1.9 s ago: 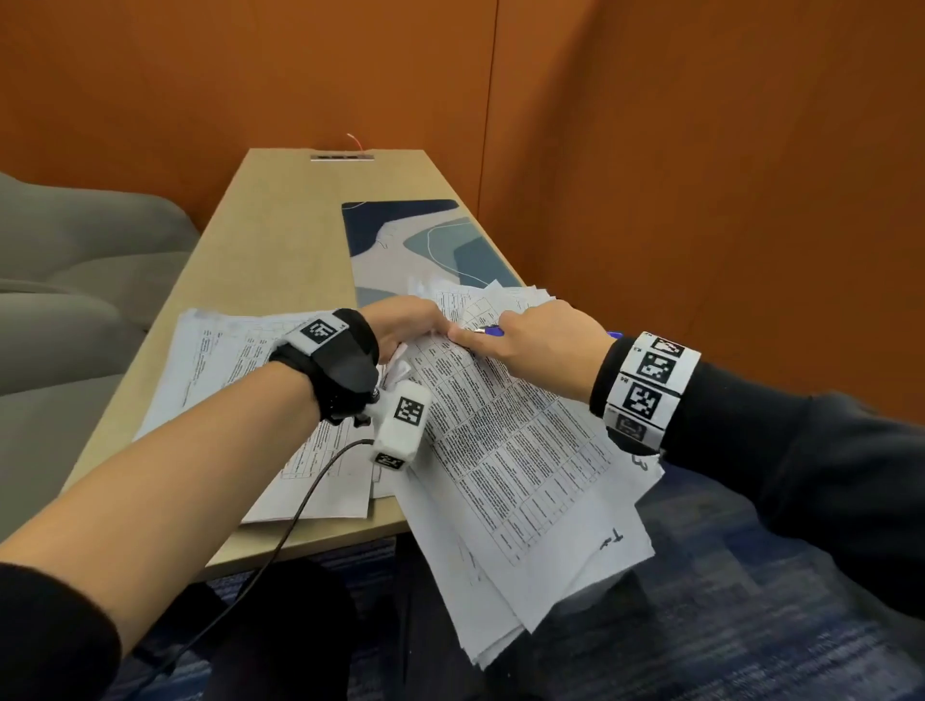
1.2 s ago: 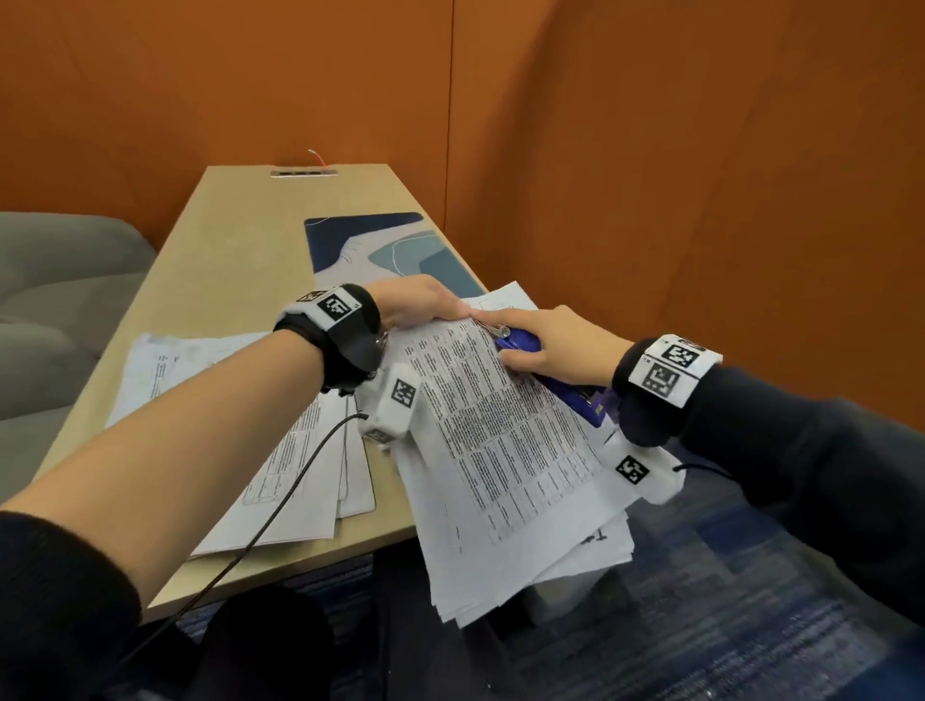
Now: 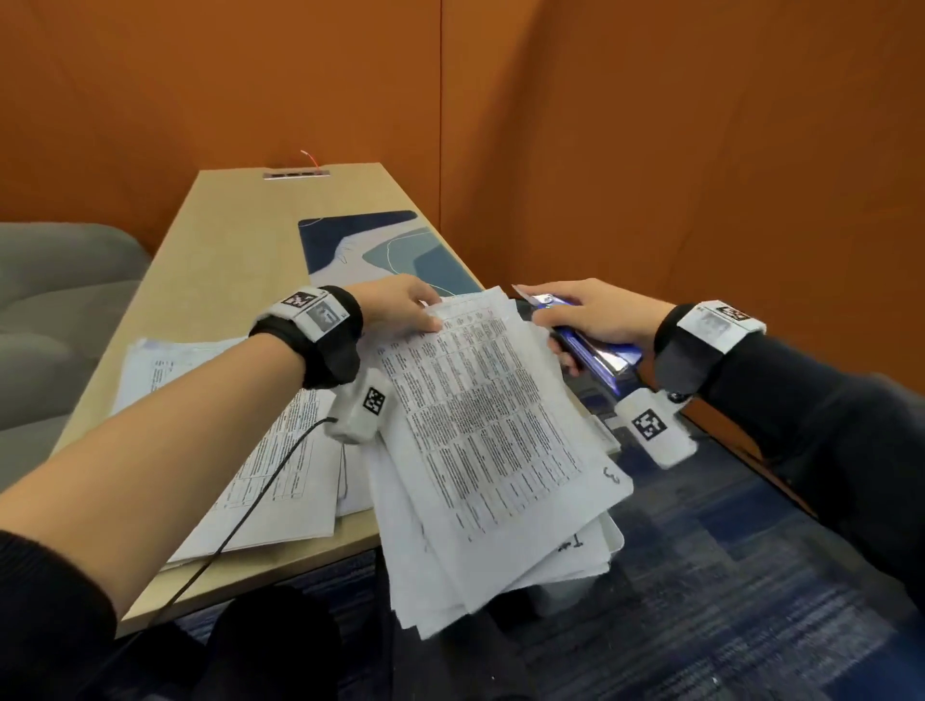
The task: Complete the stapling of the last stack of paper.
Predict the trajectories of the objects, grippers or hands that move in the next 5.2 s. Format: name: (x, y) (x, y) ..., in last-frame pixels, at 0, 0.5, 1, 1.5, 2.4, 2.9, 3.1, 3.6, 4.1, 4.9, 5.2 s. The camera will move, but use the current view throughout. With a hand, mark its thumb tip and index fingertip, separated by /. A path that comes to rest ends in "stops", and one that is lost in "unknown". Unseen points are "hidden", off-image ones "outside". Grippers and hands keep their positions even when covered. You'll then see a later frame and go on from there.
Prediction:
blue stapler with metal tip: (585, 344) (666, 456) (541, 331) (442, 469) (460, 455) (460, 455) (460, 455) (460, 455) (460, 455) (460, 455) (448, 463)
printed paper stack marked 3: (484, 441) (480, 467) (413, 316) (371, 224) (456, 247) (454, 270) (453, 266) (458, 253) (463, 234) (409, 285) (397, 325)
left hand: (442, 325)/(445, 325) (367, 389)/(364, 389) (344, 219)/(351, 212) (281, 125)/(283, 113) (360, 194)/(364, 196) (352, 202)/(340, 151) (359, 194)/(370, 129) (357, 165)/(378, 192) (369, 212)/(380, 210) (321, 259)/(324, 277) (320, 291)/(328, 304)
right hand: (534, 317)/(514, 292) (647, 466)/(626, 435) (493, 345)/(499, 309) (405, 466)/(407, 435) (500, 213)/(513, 194) (504, 204)/(540, 169) (518, 176)/(531, 117) (515, 200)/(508, 199) (509, 224)/(513, 220) (485, 292)/(495, 231) (457, 484)/(455, 448)

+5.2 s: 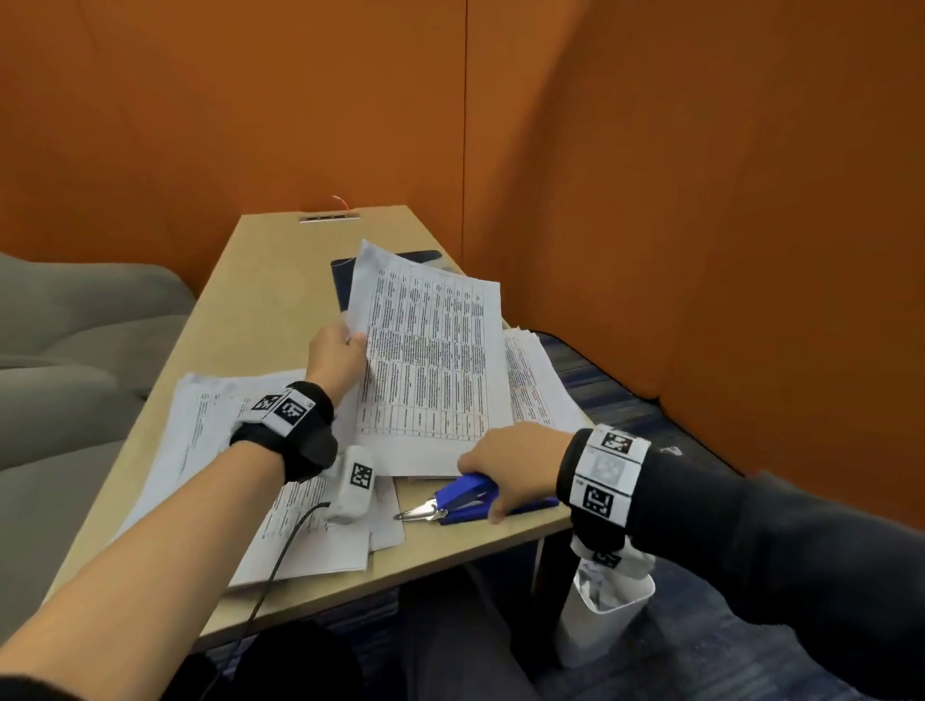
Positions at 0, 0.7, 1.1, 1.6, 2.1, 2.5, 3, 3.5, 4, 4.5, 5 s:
blue stapler with metal tip: (477, 499) (599, 168) (557, 169) (557, 179) (596, 181) (507, 338) (509, 369) (508, 370) (581, 359) (580, 351) (491, 406)
printed paper stack marked 3: (426, 361) (486, 381) (512, 401) (513, 400) (501, 376) (472, 359) stops
printed paper stack without a number: (253, 470) (253, 470) (253, 470) (253, 470) (253, 470) (297, 472) (282, 476) (299, 332) (417, 255) (471, 474) (462, 482)
left hand: (357, 331)/(364, 342) (436, 315)/(431, 333) (473, 317)/(470, 334) (480, 315)/(475, 331) (445, 316)/(447, 323) (317, 373)/(298, 374) (262, 423)/(234, 422) (256, 258)/(223, 268) (307, 139)/(307, 138) (407, 391)/(409, 407) (416, 404)/(393, 391)
right hand: (486, 520)/(484, 484) (560, 166)/(567, 181) (532, 159)/(537, 201) (537, 162)/(544, 212) (580, 157)/(568, 181) (516, 304)/(499, 318) (526, 342)/(500, 352) (523, 342)/(500, 354) (570, 331)/(543, 339) (581, 317)/(576, 336) (464, 397)/(459, 364)

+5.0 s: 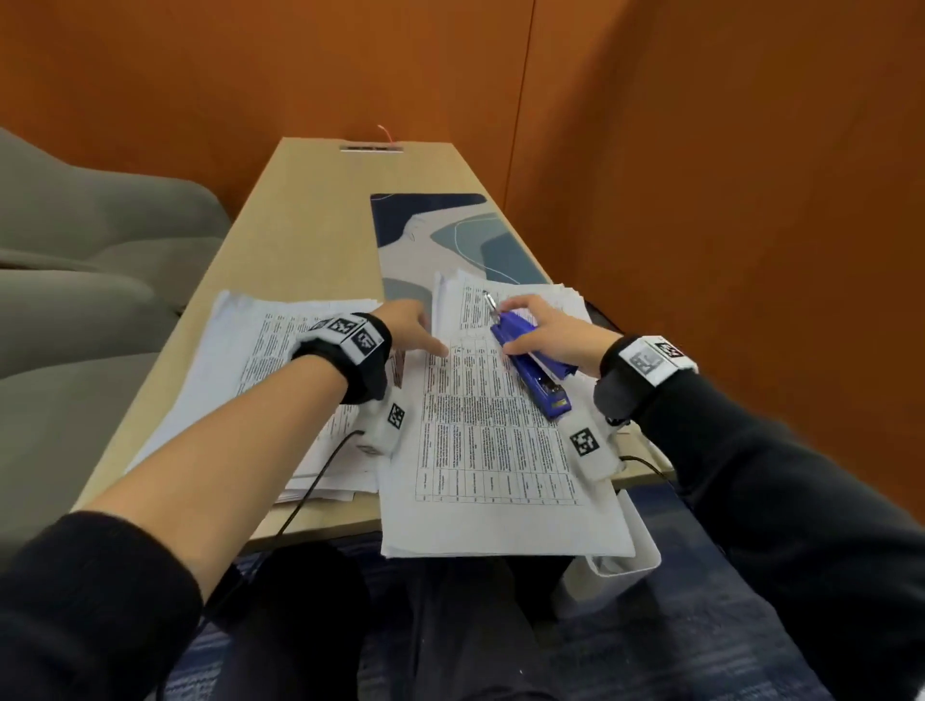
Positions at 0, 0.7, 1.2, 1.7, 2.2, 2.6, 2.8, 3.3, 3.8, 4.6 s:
blue stapler with metal tip: (529, 361) (521, 390) (506, 389) (502, 390) (515, 367) (513, 380) (601, 374) (702, 432) (494, 449) (509, 440)
printed paper stack without a number: (494, 434) (496, 444) (494, 441) (500, 444) (515, 461) (515, 460) (510, 462) (524, 439) (530, 233) (578, 182)
left hand: (451, 350)/(428, 334) (440, 358)/(443, 354) (439, 360)/(440, 360) (451, 337)/(432, 344) (450, 359)/(431, 356) (470, 330)/(435, 345) (415, 374)/(403, 363) (442, 372)/(439, 352) (440, 156)/(434, 123) (491, 202)/(483, 209)
right hand: (503, 349)/(500, 314) (488, 384)/(463, 360) (470, 375)/(449, 349) (457, 381)/(443, 348) (477, 380)/(443, 340) (493, 375)/(466, 337) (573, 363)/(559, 315) (687, 451)/(664, 393) (486, 467)/(468, 430) (606, 202)/(613, 174)

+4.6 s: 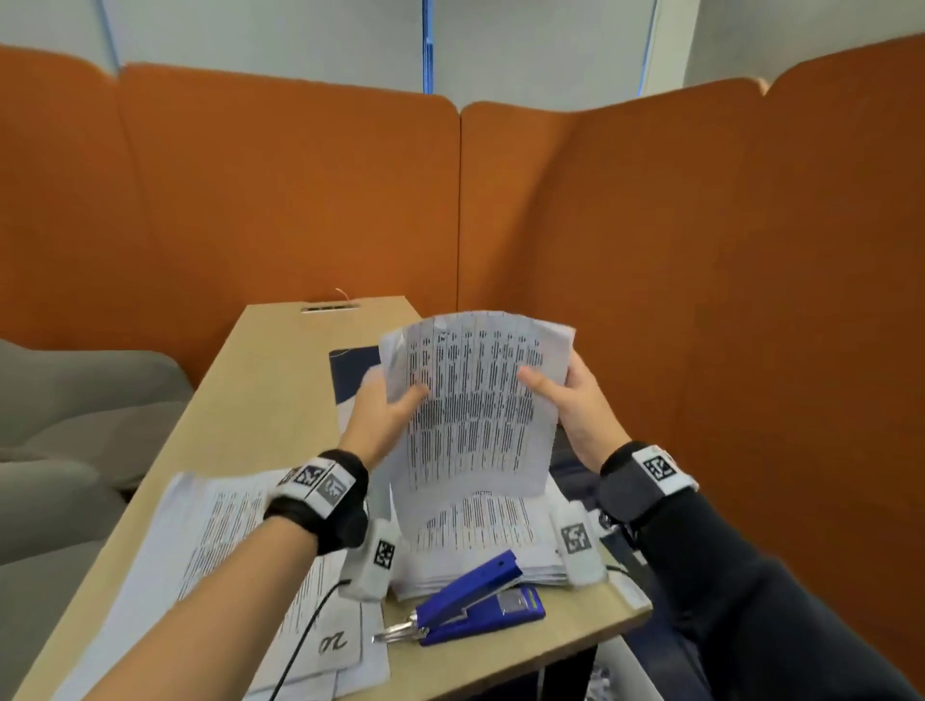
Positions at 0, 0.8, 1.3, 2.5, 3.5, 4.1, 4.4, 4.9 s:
blue stapler with metal tip: (471, 606) (471, 606) (471, 606) (449, 621) (490, 261) (492, 263) (555, 256) (493, 451)
printed paper stack without a number: (470, 409) (480, 411) (478, 412) (433, 448) (467, 440) (469, 449) (479, 427) (463, 459)
printed paper stack marked 20: (238, 556) (238, 556) (238, 556) (238, 556) (238, 556) (238, 556) (238, 556) (272, 572)
left hand: (428, 378)/(424, 379) (403, 368)/(407, 370) (391, 332)/(406, 310) (386, 382)/(381, 408) (451, 352)/(441, 385) (472, 371)/(463, 388) (423, 391)/(428, 383) (278, 479)/(240, 492)
right hand: (522, 370)/(525, 345) (516, 399)/(515, 385) (512, 406)/(509, 389) (463, 629)/(446, 593) (469, 251)/(475, 275) (475, 247)/(484, 283) (548, 234)/(543, 237) (503, 419)/(489, 427)

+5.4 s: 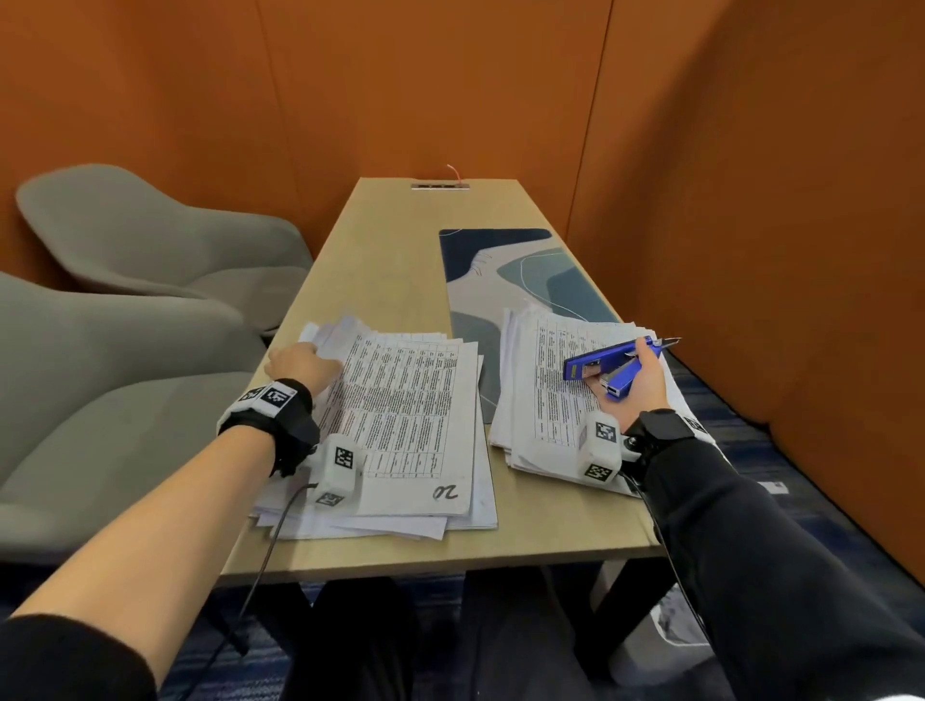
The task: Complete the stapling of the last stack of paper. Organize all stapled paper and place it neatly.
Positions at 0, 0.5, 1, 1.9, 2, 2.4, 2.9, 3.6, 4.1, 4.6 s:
blue stapler with metal tip: (613, 364) (613, 364) (665, 324) (547, 415) (548, 416) (535, 419) (535, 409) (665, 372) (850, 526) (568, 502)
printed paper stack marked 20: (387, 419) (375, 293) (526, 402) (540, 472) (537, 471) (533, 470) (536, 474) (576, 414) (584, 392) (631, 284)
left hand: (339, 364)/(322, 364) (300, 234)/(311, 199) (426, 316)/(429, 292) (464, 377)/(470, 384) (467, 378)/(471, 383) (471, 387)/(472, 383) (475, 380)/(475, 374) (491, 298)/(490, 310) (484, 330)/(482, 309) (497, 224)/(493, 240)
right hand: (632, 339)/(612, 351) (630, 339)/(607, 350) (667, 290)/(655, 299) (514, 401)/(498, 377) (515, 402)/(498, 379) (505, 398)/(487, 370) (496, 383)/(483, 369) (633, 371)/(597, 321) (836, 556)/(799, 488) (561, 520)/(543, 475)

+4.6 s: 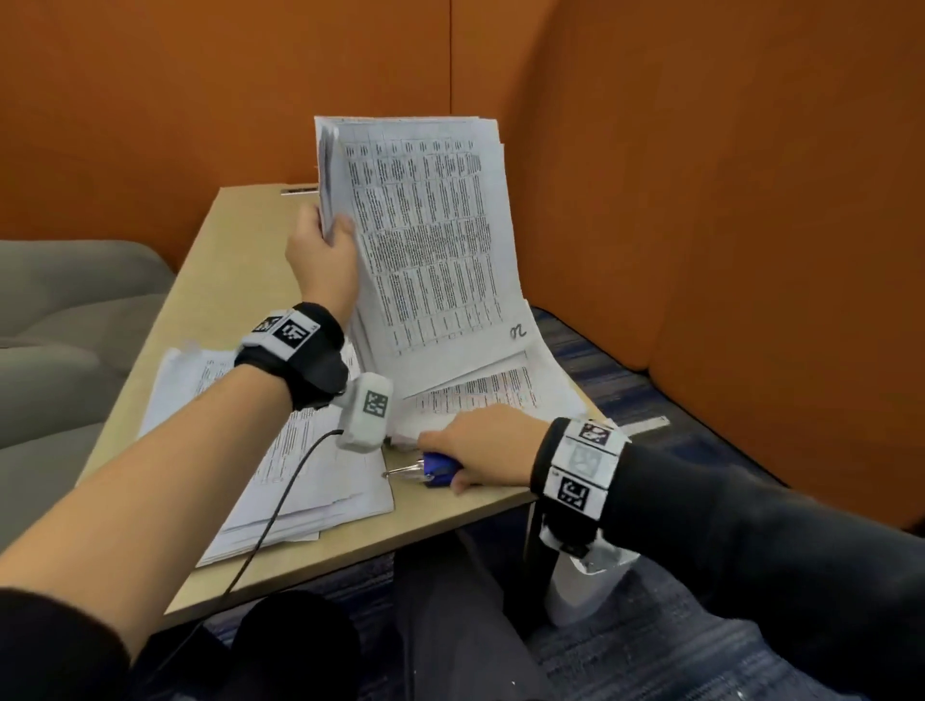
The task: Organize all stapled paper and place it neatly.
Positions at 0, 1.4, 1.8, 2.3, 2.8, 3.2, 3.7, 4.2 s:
blue stapler with metal tip: (455, 468) (470, 453) (470, 453) (470, 453) (470, 453) (470, 453) (457, 465) (434, 336)
printed paper stack marked 20: (426, 253) (471, 264) (471, 263) (470, 265) (470, 237) (460, 235) (363, 366) (355, 359)
left hand: (344, 218)/(340, 234) (378, 206)/(378, 180) (373, 209)/(385, 211) (367, 185)/(382, 153) (368, 166)/(387, 174) (370, 200)/(379, 192) (302, 314)/(319, 325) (285, 303)/(302, 308)
right hand: (453, 486)/(432, 450) (512, 215)/(515, 200) (514, 226)/(514, 215) (542, 170)/(538, 163) (527, 182)/(518, 177) (497, 236)/(496, 228) (450, 490)/(467, 445) (402, 357)/(426, 328)

